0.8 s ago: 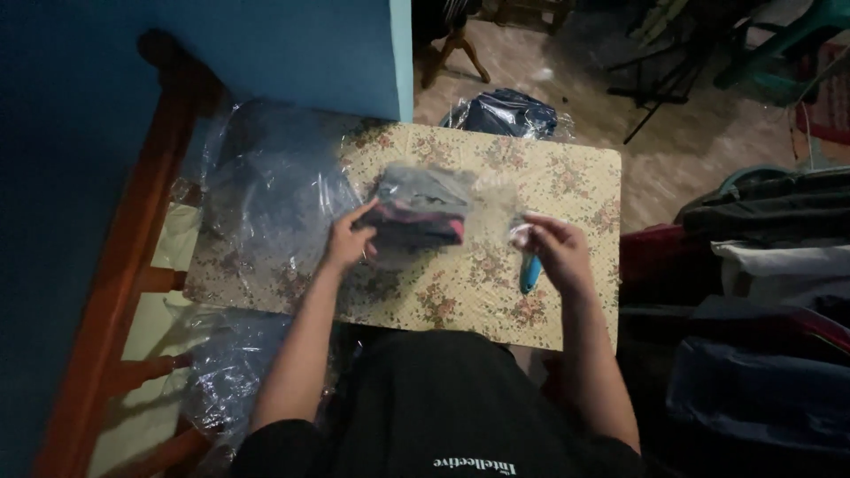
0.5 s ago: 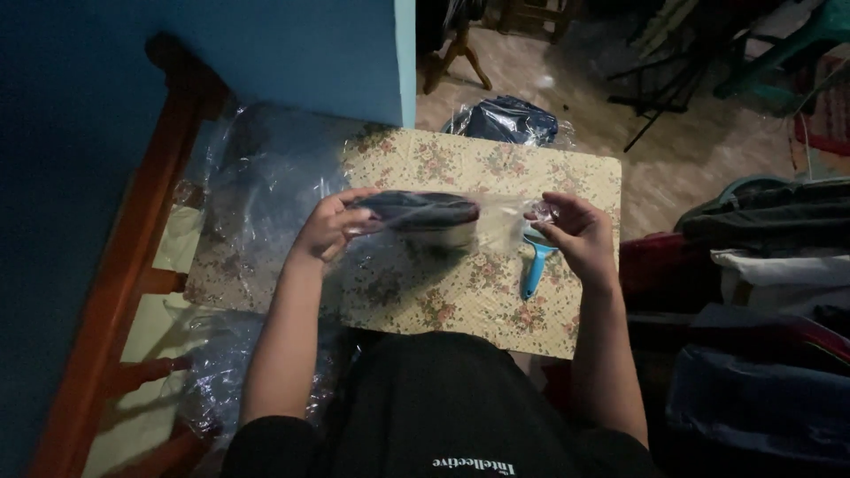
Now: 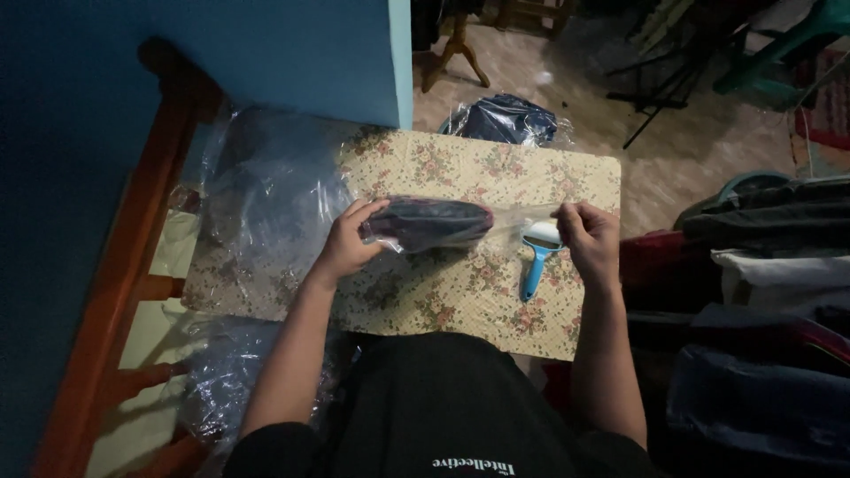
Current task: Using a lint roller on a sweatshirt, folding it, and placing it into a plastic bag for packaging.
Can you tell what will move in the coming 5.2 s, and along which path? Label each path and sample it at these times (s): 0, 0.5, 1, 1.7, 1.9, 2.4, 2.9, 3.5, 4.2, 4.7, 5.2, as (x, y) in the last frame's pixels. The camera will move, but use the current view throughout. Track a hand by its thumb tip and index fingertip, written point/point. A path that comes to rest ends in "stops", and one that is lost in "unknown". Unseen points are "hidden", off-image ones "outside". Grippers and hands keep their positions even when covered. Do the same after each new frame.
folded gray sweatshirt in clear plastic bag: (430, 223) (429, 226) (431, 231) (431, 239) (430, 238) (431, 244) (435, 241) (432, 239) (429, 263) stops
left hand: (396, 246)/(391, 204) (395, 245)/(390, 214) (379, 208)/(380, 224) (377, 209)/(376, 228) (376, 209)/(377, 226) (378, 214)/(369, 215) (419, 260)/(419, 223) (402, 262)/(404, 225) (416, 201)/(402, 211) (428, 226)/(424, 201) (431, 223)/(423, 199)
right hand: (563, 204)/(552, 217) (570, 192)/(552, 211) (554, 192)/(552, 186) (531, 201)/(521, 204) (534, 209)/(520, 194) (504, 219)/(508, 229) (505, 216)/(508, 216) (476, 253)/(468, 235) (464, 219)/(474, 221) (441, 229)/(453, 202) (440, 226)/(452, 200)

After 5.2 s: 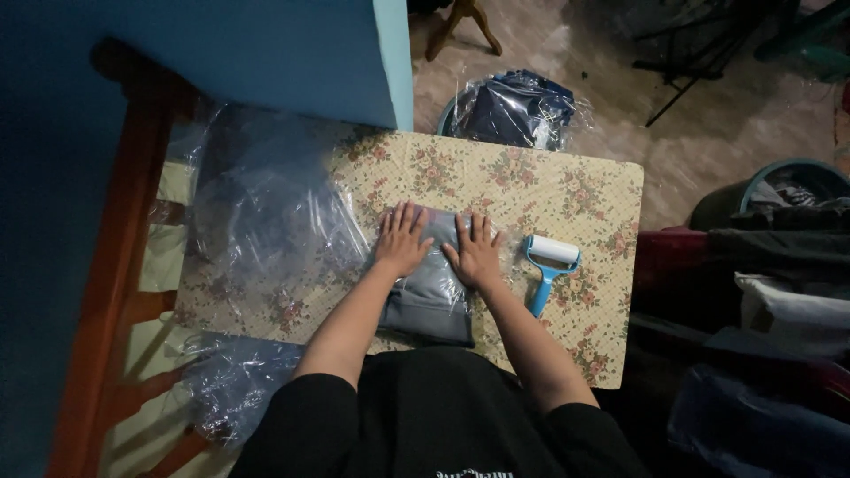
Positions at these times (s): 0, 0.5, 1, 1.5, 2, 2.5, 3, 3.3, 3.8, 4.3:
folded gray sweatshirt in clear plastic bag: (430, 276) (430, 278) (428, 268) (442, 267) (440, 263) (436, 268) (438, 261) (440, 260) (490, 192) (554, 81)
left hand: (433, 239)/(425, 211) (432, 246)/(419, 216) (378, 288)/(350, 285) (418, 258)/(398, 224) (426, 264)/(408, 230) (442, 293)/(439, 255) (390, 278)/(369, 258) (394, 259)/(373, 248) (436, 188)/(411, 174) (493, 67)/(455, 45)
right hand: (442, 245)/(457, 215) (441, 248)/(456, 216) (458, 237)/(481, 220) (474, 277)/(510, 253) (457, 272)/(486, 244) (449, 282)/(471, 248) (480, 283)/(510, 268) (487, 269)/(501, 262) (541, 206)/(550, 206) (603, 109)/(641, 112)

